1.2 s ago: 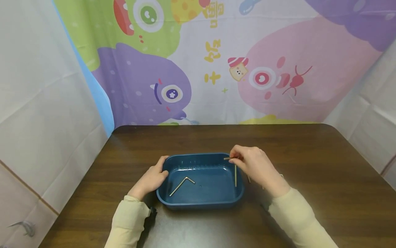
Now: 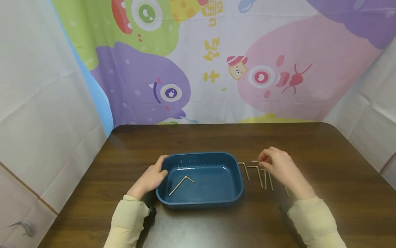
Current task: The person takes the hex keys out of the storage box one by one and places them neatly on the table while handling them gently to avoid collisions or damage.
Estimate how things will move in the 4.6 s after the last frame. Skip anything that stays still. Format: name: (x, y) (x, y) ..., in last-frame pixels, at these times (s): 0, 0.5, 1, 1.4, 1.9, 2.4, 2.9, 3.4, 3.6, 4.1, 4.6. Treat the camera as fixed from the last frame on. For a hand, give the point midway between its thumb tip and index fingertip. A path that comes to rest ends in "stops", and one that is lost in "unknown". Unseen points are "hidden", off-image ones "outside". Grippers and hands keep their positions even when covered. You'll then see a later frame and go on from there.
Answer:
metal hex key: (265, 174) (281, 179) (292, 183) (299, 186) stops
right hand: (255, 161) (269, 166) (280, 171) (286, 174) (287, 175) (288, 175) (286, 174) (278, 166) (275, 164) (266, 159) (246, 158)

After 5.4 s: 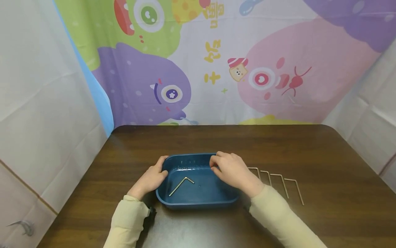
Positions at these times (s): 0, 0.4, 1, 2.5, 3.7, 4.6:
metal hex key: (181, 183) (181, 183) (181, 183) (179, 184) (182, 187) (196, 186)
right hand: (209, 167) (201, 167) (198, 166) (183, 180) (184, 178) (188, 173)

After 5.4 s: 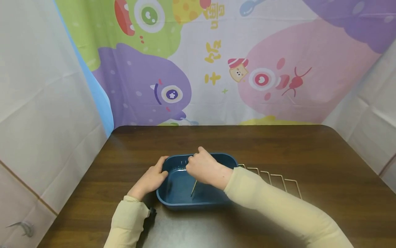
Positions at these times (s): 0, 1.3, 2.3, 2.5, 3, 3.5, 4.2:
metal hex key: (196, 183) (216, 176) (242, 179) (246, 179) (261, 177) (278, 181) (299, 187)
right hand: (193, 169) (211, 166) (231, 169) (237, 167) (252, 166) (262, 169) (281, 172)

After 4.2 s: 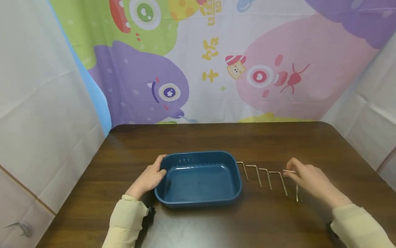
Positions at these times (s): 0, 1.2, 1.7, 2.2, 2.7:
metal hex key: (297, 185) (311, 192) (313, 195) stops
right hand: (279, 169) (294, 178) stops

